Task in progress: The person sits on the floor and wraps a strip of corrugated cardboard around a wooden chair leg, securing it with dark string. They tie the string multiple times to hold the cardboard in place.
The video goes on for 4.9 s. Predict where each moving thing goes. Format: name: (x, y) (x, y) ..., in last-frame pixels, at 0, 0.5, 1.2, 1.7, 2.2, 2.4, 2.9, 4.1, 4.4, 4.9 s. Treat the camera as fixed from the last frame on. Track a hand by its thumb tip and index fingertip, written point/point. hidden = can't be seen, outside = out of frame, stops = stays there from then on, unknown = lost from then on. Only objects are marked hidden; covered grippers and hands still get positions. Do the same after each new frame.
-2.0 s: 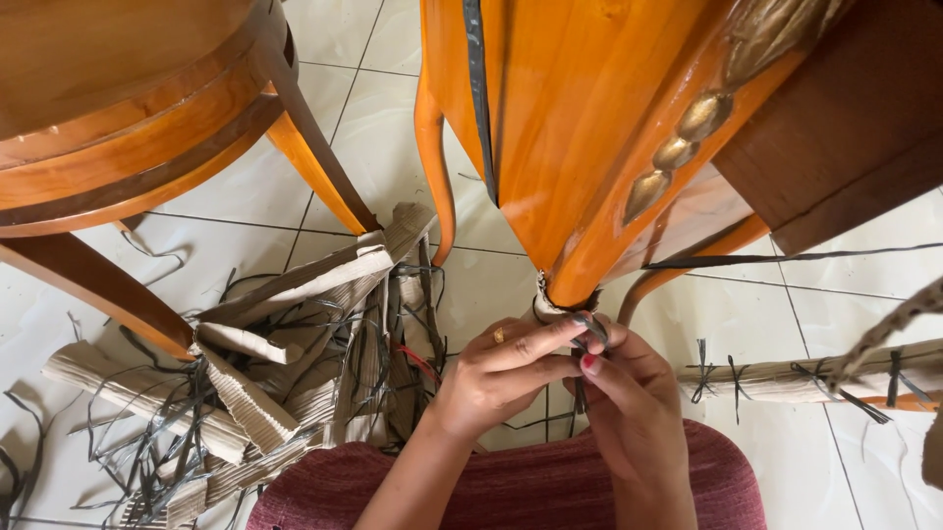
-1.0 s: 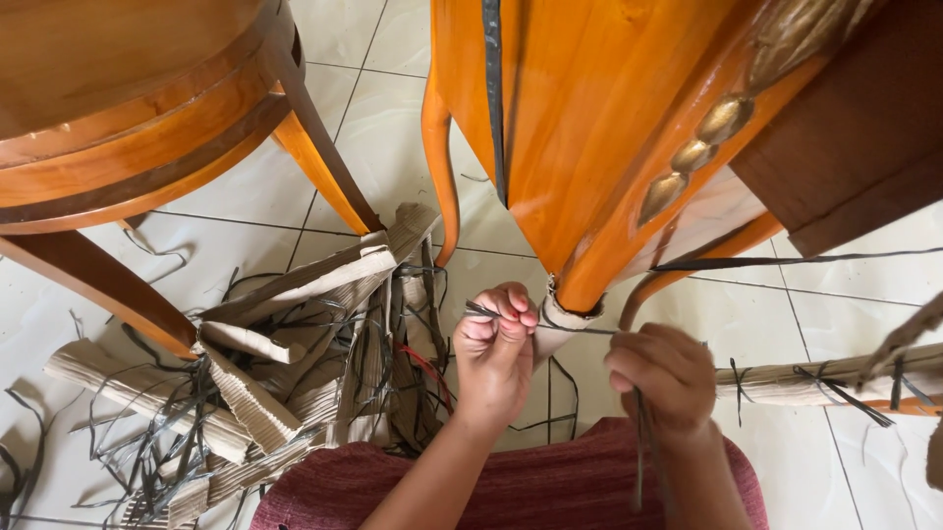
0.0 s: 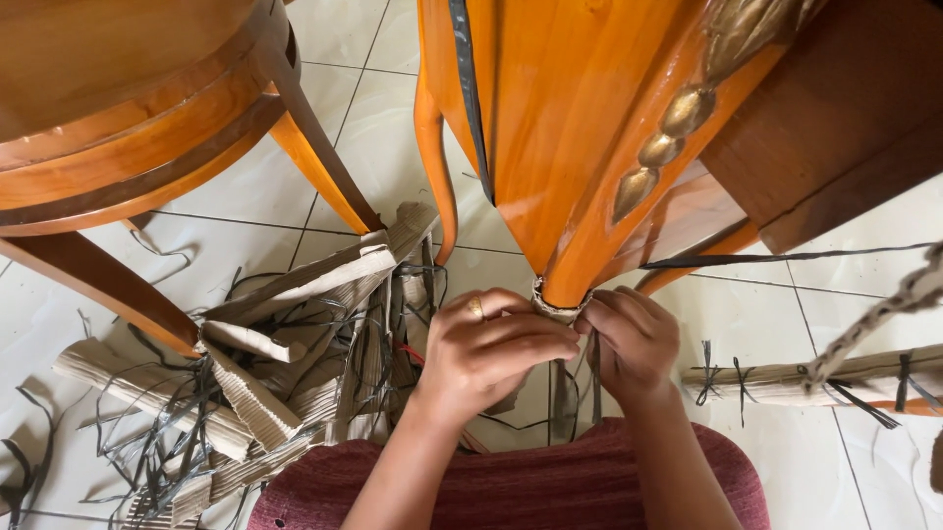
dark string with long looped ends: (578, 327) (592, 353) (562, 321) (549, 319) (545, 318) (554, 330) stops
dark string: (566, 415) (566, 415) (566, 415) (566, 415) (566, 415) (566, 415) (566, 415) (566, 415) (566, 415) (586, 368)
left hand: (569, 339)/(576, 349) (563, 346)/(567, 345) (550, 344)/(564, 327) (549, 344)/(545, 341) (544, 333)/(520, 362) (541, 339)/(537, 349) (542, 343)/(542, 336) (490, 336)/(482, 331) (510, 466)/(502, 428) outside/(544, 521)
right hand: (579, 318)/(577, 317) (577, 423)/(566, 383) (579, 340)/(578, 340) (584, 337)/(567, 327) (578, 347)/(570, 346) (569, 350)/(595, 324) (565, 360)/(584, 338) (609, 319)/(641, 312) (580, 385)/(588, 377) (560, 373)/(566, 386)

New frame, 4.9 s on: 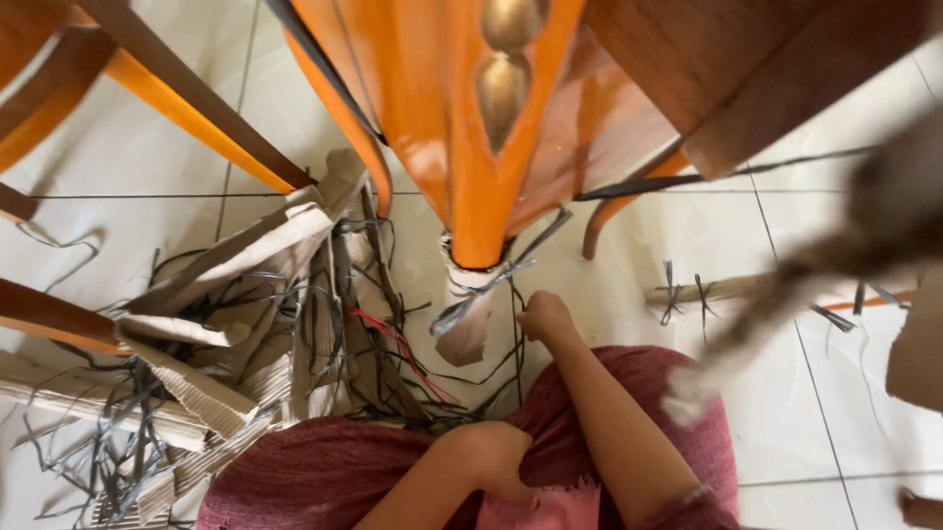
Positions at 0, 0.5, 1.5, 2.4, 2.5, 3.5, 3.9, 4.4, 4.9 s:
dark string: (517, 336) (429, 307) (467, 378) (458, 368) (458, 364) (458, 373) (453, 332) (476, 316) (471, 367)
left hand: (532, 503)/(515, 467) (437, 305)/(428, 268) (480, 349)/(485, 341) (478, 360)/(489, 369) (478, 359)/(488, 371) (417, 353)/(447, 369) (367, 317)/(396, 348) (456, 325)/(468, 321) (489, 336)/(494, 324)
right hand: (526, 313)/(533, 325) (512, 262)/(514, 276) (514, 371)/(502, 364) (500, 327)/(489, 329) (496, 329)/(482, 329) (546, 323)/(518, 327) (548, 267)/(528, 304) (567, 256)/(542, 296) (512, 382)/(512, 376)

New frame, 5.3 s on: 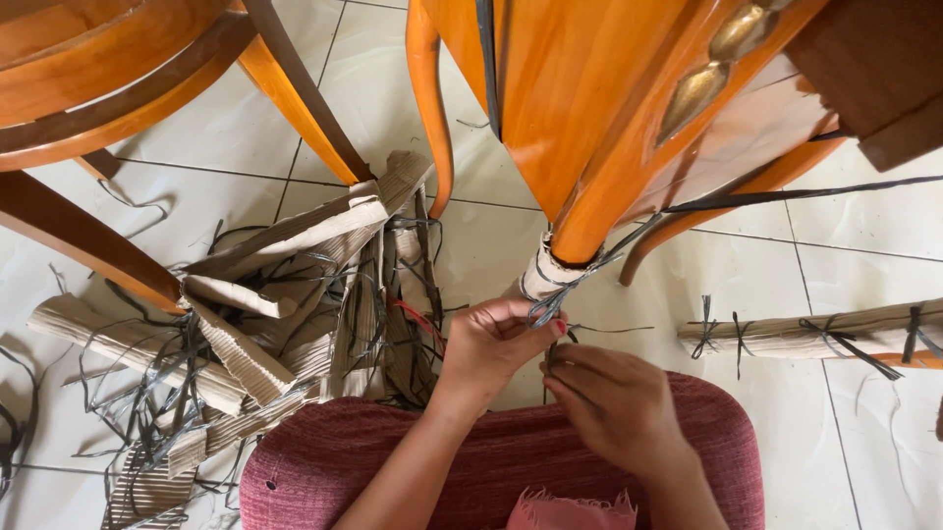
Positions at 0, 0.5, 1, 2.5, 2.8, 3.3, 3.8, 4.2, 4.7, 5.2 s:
dark string: (560, 333) (553, 339) (555, 324) (559, 320) (560, 320) (558, 306) (553, 301) stops
dark string: (589, 328) (589, 328) (589, 328) (589, 328) (589, 328) (589, 328) (589, 328) (589, 328) (469, 337) (492, 376)
left hand: (560, 327)/(559, 311) (559, 323)/(556, 309) (553, 316)/(557, 306) (544, 320)/(546, 324) (535, 322)/(537, 321) (507, 318)/(512, 317) (503, 318)/(504, 310) (562, 471)/(556, 463) (582, 496)/(558, 466) (558, 467)/(557, 462)
right hand: (556, 379)/(554, 370) (561, 319)/(557, 309) (560, 317)/(563, 312) (568, 321)/(570, 316) (573, 321)/(569, 316) (606, 301)/(594, 306) (604, 307)/(600, 287) (525, 396)/(523, 378) (485, 371)/(488, 349) (520, 389)/(520, 384)

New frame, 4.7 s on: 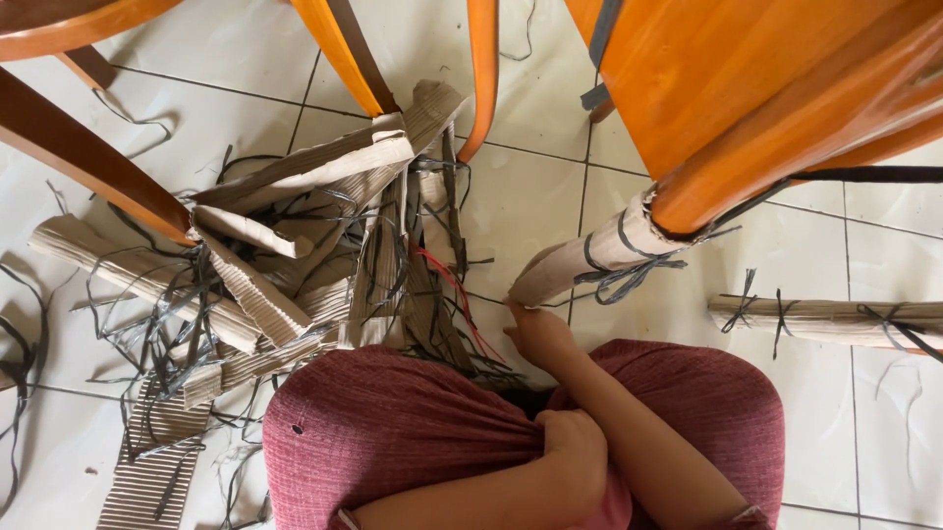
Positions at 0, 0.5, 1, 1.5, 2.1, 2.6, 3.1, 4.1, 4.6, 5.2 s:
dark string: (516, 305) (544, 352) (704, 269) (639, 241) (817, 386) (887, 431) (924, 370) (909, 382) (853, 392) (936, 407)
left hand: (604, 466)/(580, 434) (584, 437)/(580, 431) (546, 373)/(531, 370) (552, 229)/(566, 231) (517, 264)/(539, 273) (558, 304)/(556, 305) (572, 318)/(574, 319) (565, 308)/(564, 322) (579, 313)/(584, 301) (575, 312)/(577, 314)
right hand: (508, 331)/(513, 308) (544, 353)/(543, 348) (651, 264)/(654, 265) (616, 263)/(596, 243) (596, 289)/(597, 276) (584, 290)/(590, 272) (583, 284)/(585, 282) (585, 327)/(582, 325) (576, 355)/(558, 330) (581, 356)/(579, 355)

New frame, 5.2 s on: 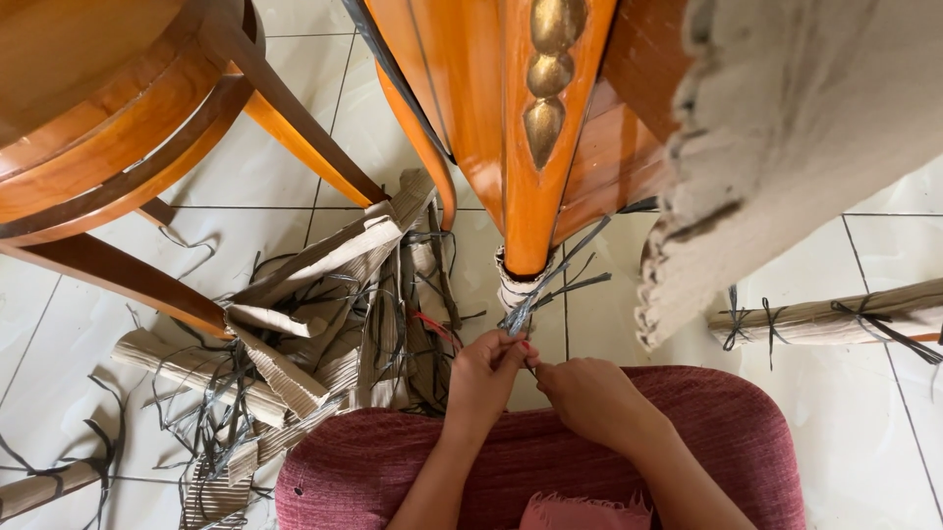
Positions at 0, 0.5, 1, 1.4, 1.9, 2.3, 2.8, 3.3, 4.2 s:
dark string: (530, 361) (543, 349) (532, 354) (528, 353) (523, 344) (516, 340) (502, 341) (515, 326) (537, 317)
left hand: (524, 346)/(530, 348) (526, 343)/(529, 346) (531, 358)/(536, 359) (526, 353)/(533, 355) (510, 345)/(519, 348) (493, 338)/(507, 342) (477, 327)/(492, 332) (459, 323)/(462, 326) (514, 326)/(524, 330)
right hand: (549, 387)/(550, 386) (575, 339)/(568, 343) (541, 328)/(524, 327) (517, 348)/(529, 348) (553, 337)/(527, 327) (561, 342)/(530, 339) (544, 377)/(523, 386) (571, 335)/(549, 346) (568, 315)/(550, 324)

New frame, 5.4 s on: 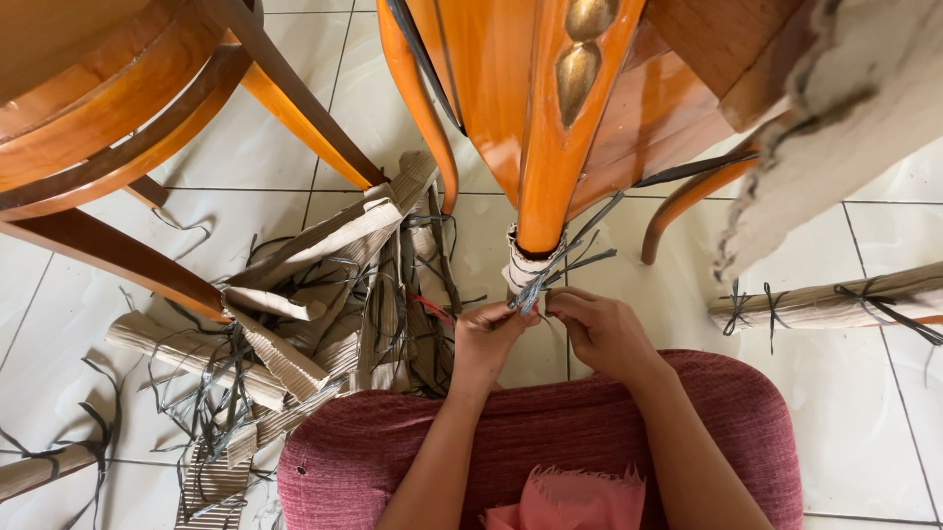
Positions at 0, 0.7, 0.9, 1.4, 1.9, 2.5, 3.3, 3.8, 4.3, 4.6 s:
right hand: (564, 308)/(545, 314) (554, 311)/(539, 319) (553, 311)/(536, 317) (552, 314)/(536, 318) (554, 317)/(539, 322) (558, 313)/(547, 327) (556, 316)/(554, 334) (554, 322)/(552, 340) (551, 327)/(544, 343) (549, 328)/(540, 342)

